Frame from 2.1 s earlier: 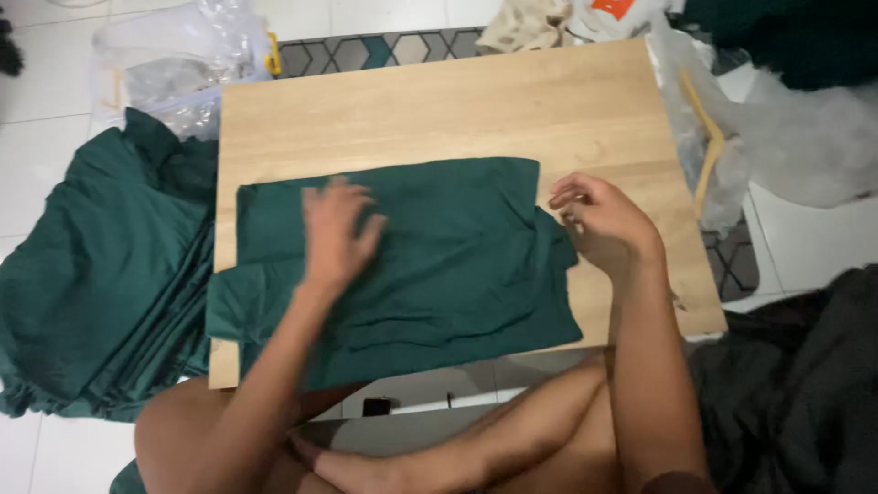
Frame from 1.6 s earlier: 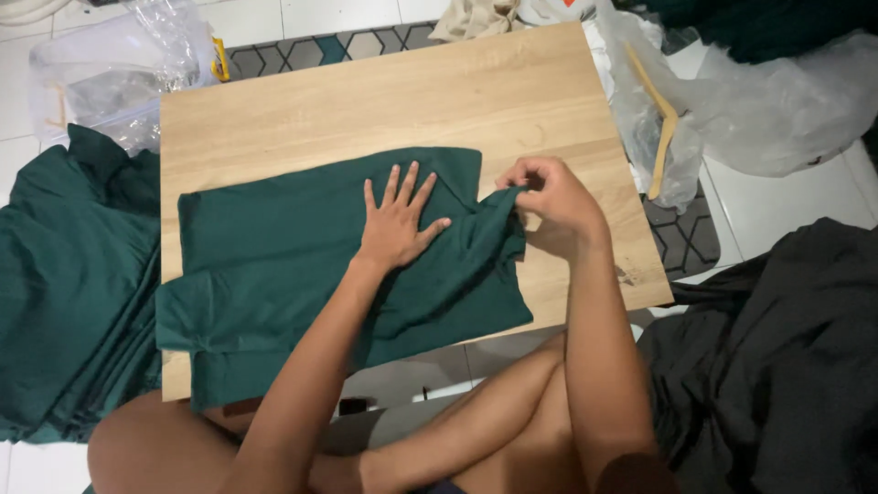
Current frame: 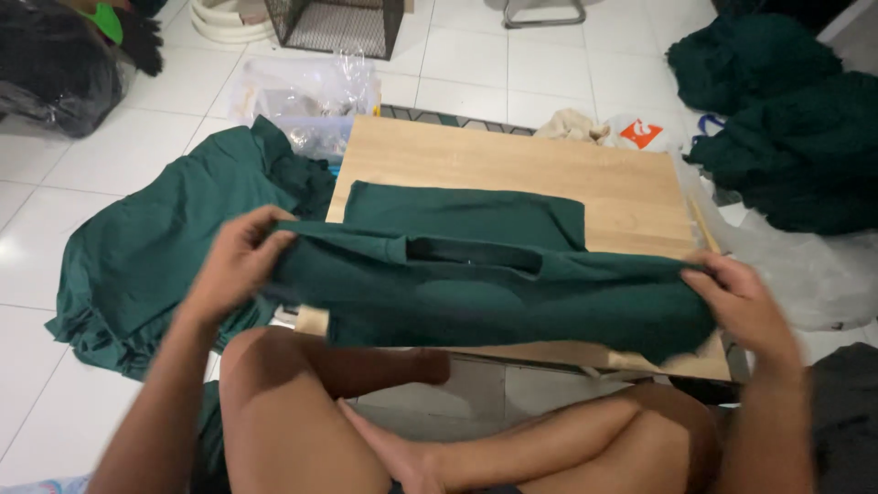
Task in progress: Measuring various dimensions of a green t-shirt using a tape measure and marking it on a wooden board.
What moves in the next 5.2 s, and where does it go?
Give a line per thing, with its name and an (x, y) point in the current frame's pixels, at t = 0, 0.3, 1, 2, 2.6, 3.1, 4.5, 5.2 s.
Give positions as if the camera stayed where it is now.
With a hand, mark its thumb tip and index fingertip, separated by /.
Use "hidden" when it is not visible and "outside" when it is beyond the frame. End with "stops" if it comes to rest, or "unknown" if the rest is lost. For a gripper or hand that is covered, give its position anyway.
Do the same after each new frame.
dark green t-shirt: (469, 281) (478, 304) (471, 259) (471, 244) (472, 241) (477, 230) (477, 232) (474, 246)
left hand: (290, 232)/(299, 235) (252, 195)/(238, 208) (370, 271)/(341, 259) (408, 194)/(384, 164) (405, 195)/(381, 163) (570, 180)/(565, 154) (390, 173)/(352, 145) (394, 294)/(378, 230)
right hand: (686, 275)/(678, 268) (734, 300)/(711, 307) (579, 284)/(592, 265) (599, 174)/(618, 166) (579, 214)/(600, 193) (571, 212)/(604, 186) (573, 211)/(596, 190) (555, 298)/(564, 233)

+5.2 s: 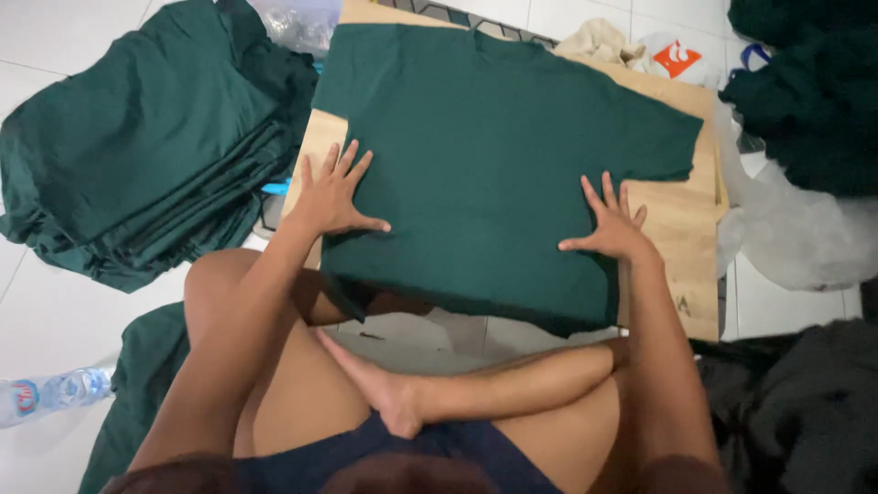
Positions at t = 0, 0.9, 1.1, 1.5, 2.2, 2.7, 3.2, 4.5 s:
left hand: (386, 232)/(371, 156) (398, 198)/(378, 155) (401, 199)/(378, 155) (396, 201)/(376, 153) (407, 205)/(405, 162) (409, 182)/(397, 156) (411, 187)/(387, 140) (104, 401)/(78, 394)
right hand: (559, 250)/(581, 179) (424, 191)/(438, 153) (530, 191)/(547, 163) (557, 203)/(585, 165) (516, 227)/(537, 199) (506, 205)/(538, 181) (435, 145)/(455, 112) (284, 355)/(282, 329)

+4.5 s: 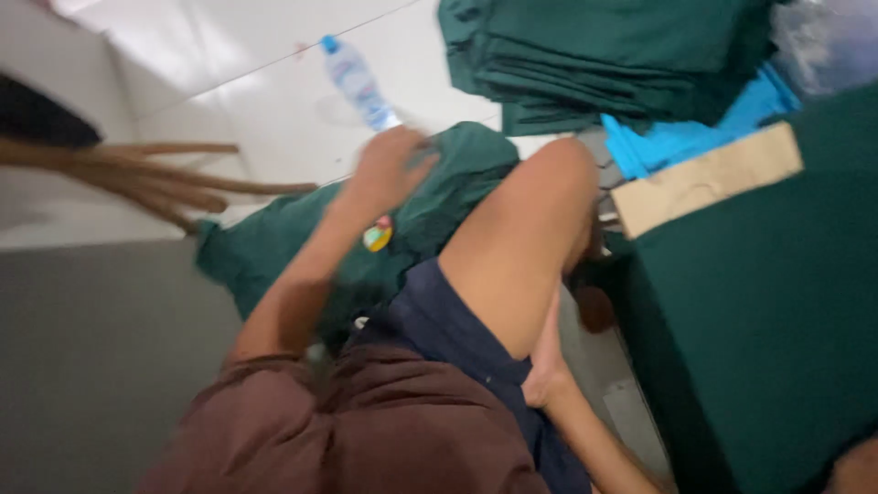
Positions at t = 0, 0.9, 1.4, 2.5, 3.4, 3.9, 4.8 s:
dark green t-shirt: (782, 302) (782, 302) (782, 302) (797, 333) (725, 373) (698, 371) (719, 394)
multicolored tape measure: (377, 235) (552, 280) (818, 403) outside outside outside (844, 405)
left hand: (438, 169)/(434, 148) (543, 285)/(556, 252) (817, 409)/(845, 386) (758, 323)/(800, 269) (746, 317)/(790, 261) (712, 327)/(763, 277) (792, 278)/(799, 275)
right hand: (547, 269)/(568, 254) (707, 368)/(756, 330) (784, 415)/(766, 414) outside outside (840, 462)/(841, 475) (805, 377)/(810, 386)

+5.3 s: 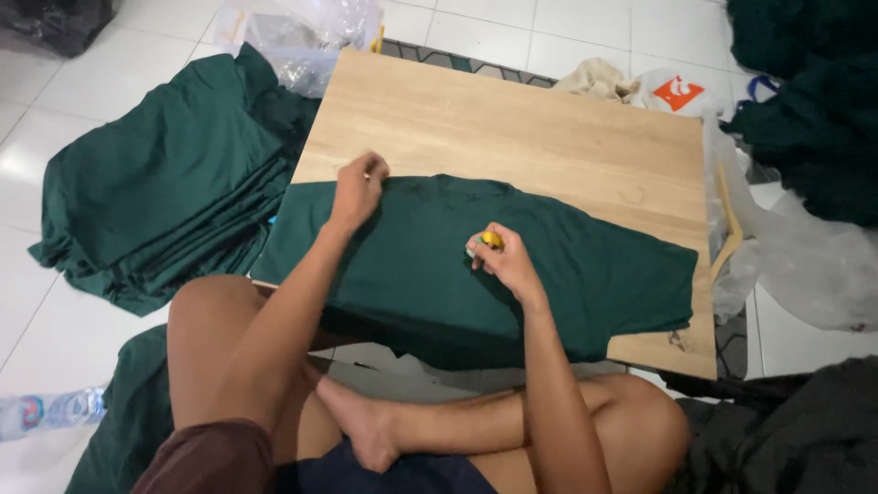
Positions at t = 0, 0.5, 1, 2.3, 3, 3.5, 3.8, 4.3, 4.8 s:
multicolored tape measure: (488, 240) (487, 237) (488, 238) (412, 255) (406, 242) (411, 212) (404, 181) (413, 178) (430, 182)
left hand: (381, 169)/(384, 171) (400, 192)/(396, 186) (385, 167)/(385, 168) (401, 256)/(384, 252) (401, 245)/(402, 238) (370, 208)/(368, 203) (359, 185)/(344, 181) (357, 188)/(359, 189) (367, 208)/(363, 181)
right hand: (470, 245)/(479, 246) (467, 242)/(477, 245) (467, 243)/(477, 246) (419, 268)/(416, 247) (417, 259)/(409, 238) (441, 229)/(435, 215) (436, 194)/(421, 183) (444, 191)/(430, 177) (453, 195)/(432, 177)

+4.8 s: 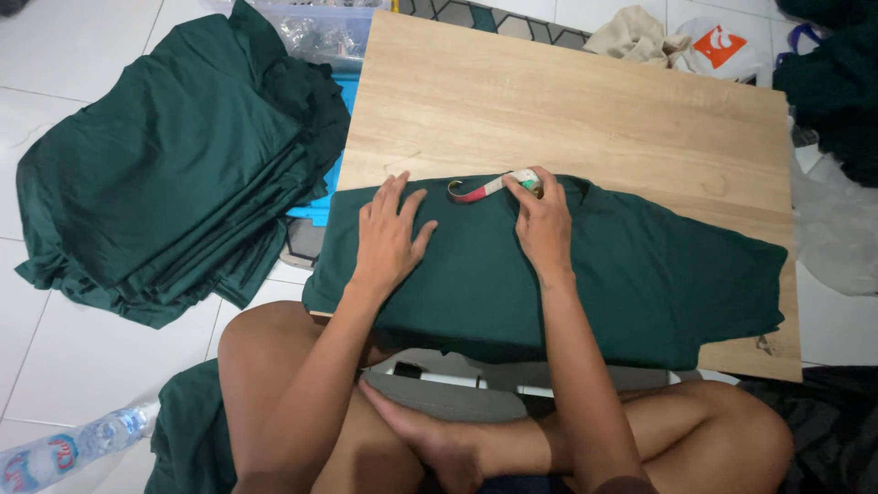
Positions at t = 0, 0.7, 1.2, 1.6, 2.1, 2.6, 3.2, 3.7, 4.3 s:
multicolored tape measure: (499, 185) (491, 185) (499, 182) (500, 182) (488, 185) (484, 184) (484, 184) (482, 182) (483, 192)
left hand: (434, 223)/(428, 191) (425, 196)/(420, 197) (454, 212)/(450, 204) (458, 216)/(453, 189) (466, 244)/(428, 201) (474, 253)/(438, 197) stops
right hand: (526, 199)/(503, 180) (527, 201)/(502, 182) (527, 203)/(504, 182) (527, 202)/(504, 182) (524, 201)/(501, 184) (526, 199)/(502, 181) (504, 200)/(497, 181) (503, 200)/(498, 183) (518, 201)/(504, 187)

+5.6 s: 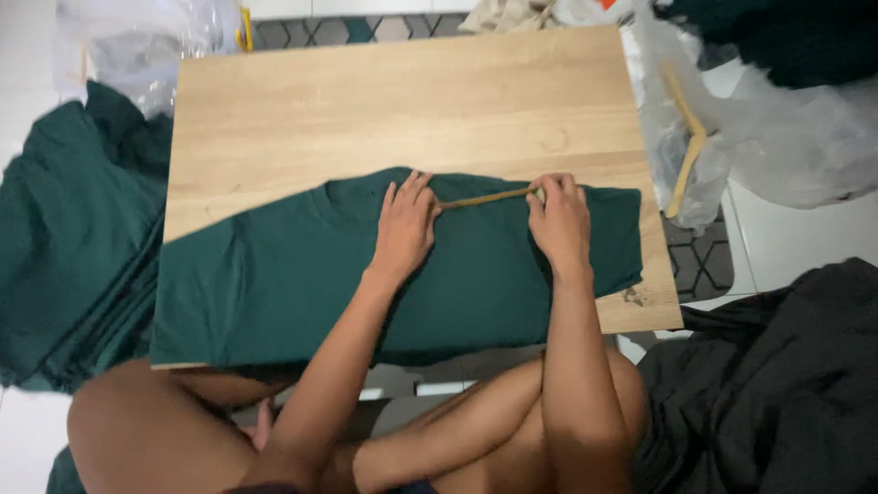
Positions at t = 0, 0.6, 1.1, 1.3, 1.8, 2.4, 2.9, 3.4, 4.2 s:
multicolored tape measure: (494, 198) (477, 195) (485, 195) (486, 189) (484, 188) (482, 187) (481, 182) (423, 229) (364, 317)
left hand: (440, 211)/(433, 209) (419, 202)/(426, 198) (417, 201)/(425, 199) (421, 197)/(430, 190) (430, 212)/(430, 194) (438, 212)/(429, 178) (440, 214)/(430, 179) (414, 262)/(413, 262) (385, 347)/(382, 327)
right hand: (529, 201)/(532, 194) (525, 194)/(509, 196) (503, 190)/(520, 193) (501, 184)/(518, 188) (502, 185)/(519, 188) (495, 188)/(512, 188) (498, 180)/(510, 183) (452, 228)/(439, 220) (378, 302)/(374, 298)

